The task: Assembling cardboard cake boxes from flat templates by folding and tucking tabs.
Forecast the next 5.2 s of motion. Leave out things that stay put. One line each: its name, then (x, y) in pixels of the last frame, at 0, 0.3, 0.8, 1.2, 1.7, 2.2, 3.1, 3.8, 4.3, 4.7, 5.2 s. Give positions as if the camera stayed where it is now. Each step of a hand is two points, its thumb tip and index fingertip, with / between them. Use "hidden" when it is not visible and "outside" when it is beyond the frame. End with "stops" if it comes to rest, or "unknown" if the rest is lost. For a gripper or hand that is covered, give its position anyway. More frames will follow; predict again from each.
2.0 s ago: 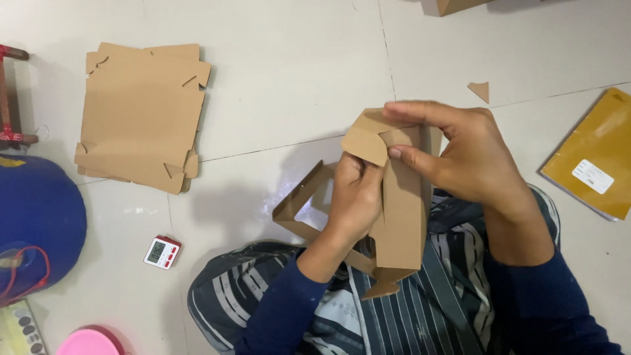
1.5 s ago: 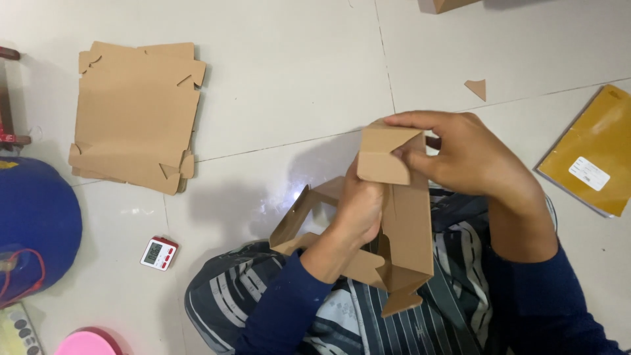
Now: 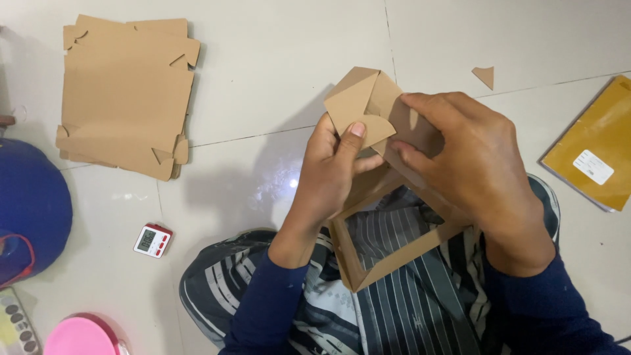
brown cardboard cake box with window lid: (386, 173) (381, 178) (371, 177) (379, 173) (382, 172) (386, 172) (323, 106) (341, 98) (321, 119) (380, 132) (372, 132)
left hand: (358, 125)/(363, 111) (354, 134)/(359, 117) (354, 134)/(354, 146) (370, 126)/(373, 158) (368, 132)/(365, 140) (371, 138)/(375, 134) (211, 116)/(221, 124) (368, 137)/(383, 121) (290, 242)/(335, 157) (358, 211)/(340, 104) (357, 145)/(339, 90)
right hand: (401, 143)/(408, 95) (402, 136)/(397, 114) (400, 130)/(389, 121) (379, 147)/(399, 91) (380, 142)/(403, 78) (410, 123)/(431, 64) (390, 182)/(426, 42) (422, 112)/(449, 48) (398, 137)/(426, 77) (370, 162)/(364, 144) (395, 121)/(435, 101)

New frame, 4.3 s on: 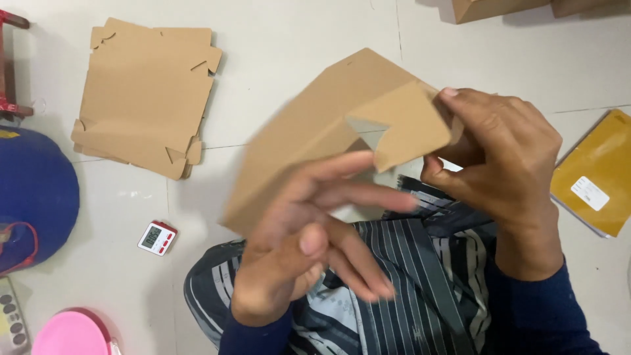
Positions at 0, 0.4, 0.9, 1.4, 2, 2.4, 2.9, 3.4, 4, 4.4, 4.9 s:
brown cardboard cake box with window lid: (345, 128) (400, 143) (391, 144) (391, 146) (403, 147) (409, 147) (423, 132) (445, 127) (437, 100) (442, 121) (443, 113)
left hand: (330, 232)/(366, 161) (379, 215)/(368, 115) (378, 155)/(362, 103) (379, 169)/(353, 94) (376, 170)/(373, 115) (432, 194)/(380, 115) (366, 187)/(359, 106) (362, 200)/(384, 118) (368, 171)/(387, 109) (379, 157)/(375, 109) (398, 152)/(395, 146)
right hand: (416, 150)/(446, 97) (387, 172)/(385, 154) (413, 135)/(451, 119) (395, 184)/(390, 158) (408, 158)/(402, 148) (418, 132)/(418, 130) (546, 46)/(597, 39) (560, 57)/(592, 36) (497, 93)/(496, 117) (429, 137)/(438, 128) (438, 129)/(446, 87)

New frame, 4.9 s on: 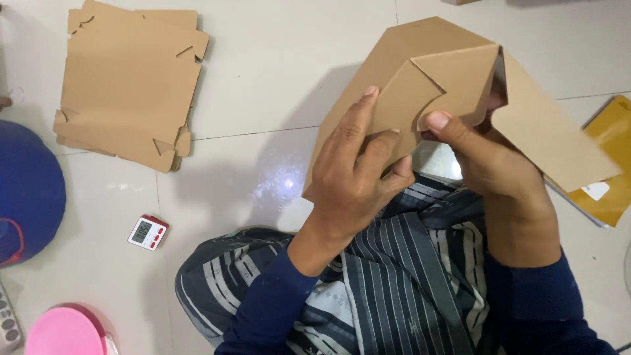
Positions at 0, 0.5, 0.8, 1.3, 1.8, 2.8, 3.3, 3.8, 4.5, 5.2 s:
brown cardboard cake box with window lid: (444, 99) (447, 113) (449, 113) (445, 107) (433, 117) (374, 130) (435, 105) (332, 125) (369, 110) (372, 104)
left hand: (394, 141)/(391, 135) (393, 146)/(394, 146) (393, 146)/(396, 149) (398, 148)/(396, 154) (411, 153)/(383, 119) (335, 120)/(280, 102) (405, 163)/(392, 126) (371, 189)/(376, 177) (406, 147)/(406, 135) (389, 134)/(388, 119)
right hand: (437, 117)/(447, 70) (450, 122)/(456, 81) (451, 122)/(461, 82) (455, 123)/(465, 88) (429, 112)/(449, 86) (376, 195)/(386, 191) (440, 153)/(440, 159) (418, 166)/(413, 171) unknown

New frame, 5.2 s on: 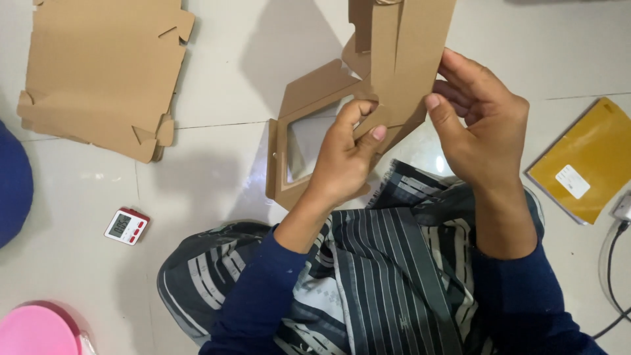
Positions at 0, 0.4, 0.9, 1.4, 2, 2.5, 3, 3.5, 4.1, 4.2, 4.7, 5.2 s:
brown cardboard cake box with window lid: (370, 94) (357, 104) (348, 100) (325, 92) (349, 107) (347, 138) (349, 119) (343, 114) stops
left hand: (386, 126)/(385, 111) (367, 114)/(377, 121) (362, 113)/(362, 128) (334, 104)/(343, 88) (352, 115)/(358, 122) (386, 139)/(395, 135) (367, 125)/(375, 103) (357, 120)/(374, 101) (353, 117)/(369, 97) (356, 120)/(372, 101) (372, 127)/(387, 114) (353, 114)/(370, 108)
right hand: (425, 97)/(447, 49) (402, 115)/(412, 71) (396, 119)/(395, 80) (367, 159)/(374, 124) (373, 164)/(395, 118) (389, 154)/(421, 115) (390, 181)/(407, 142) (383, 187)/(395, 143) (378, 173)/(392, 132) (381, 177)/(388, 135) (386, 170)/(390, 134) (383, 168)/(390, 132)

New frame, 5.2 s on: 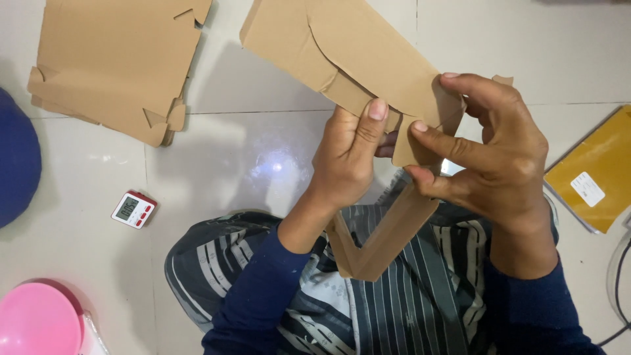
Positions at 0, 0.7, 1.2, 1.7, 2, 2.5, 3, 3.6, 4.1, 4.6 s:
brown cardboard cake box with window lid: (365, 104) (359, 98) (352, 97) (346, 96) (355, 91) (337, 117) (349, 92) (434, 5) (409, 71) (397, 100)
left hand: (380, 107)/(395, 102) (375, 108)/(388, 88) (374, 116)/(382, 92) (382, 125)/(394, 130) (370, 117)/(369, 156) (367, 145)/(373, 172) (353, 98)/(372, 114) (293, 91)/(294, 51) (362, 106)/(372, 62) (372, 128)/(371, 88)
right hand: (405, 165)/(415, 128) (408, 158)/(439, 116) (409, 148)/(431, 117) (408, 137)/(445, 96) (405, 148)/(432, 129) (397, 152)/(428, 132) (500, 103)/(517, 48) (476, 132)/(547, 56) (434, 106)/(411, 93) (405, 167)/(400, 106)

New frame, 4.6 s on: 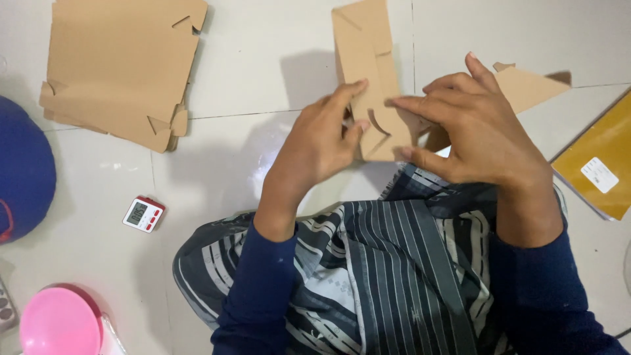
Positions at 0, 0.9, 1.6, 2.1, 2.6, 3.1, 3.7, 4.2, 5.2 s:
brown cardboard cake box with window lid: (389, 94) (405, 128) (407, 131) (405, 125) (378, 85) (389, 91) (385, 91) (362, 83) (373, 130)
left hand: (365, 124)/(363, 83) (376, 147)/(383, 126) (384, 146)/(383, 134) (385, 132)/(383, 129) (388, 136)/(368, 102) (407, 137)/(386, 105) (402, 136)/(396, 80) (385, 108)/(388, 90) (307, 76)/(307, 37)
right hand: (400, 160)/(392, 100) (405, 138)/(428, 138) (412, 139)/(433, 148) (410, 126)/(421, 124) (422, 104)/(429, 63) (458, 62)/(456, 55) (435, 76)/(443, 58) (422, 103)/(441, 48) (442, 86)/(438, 55)

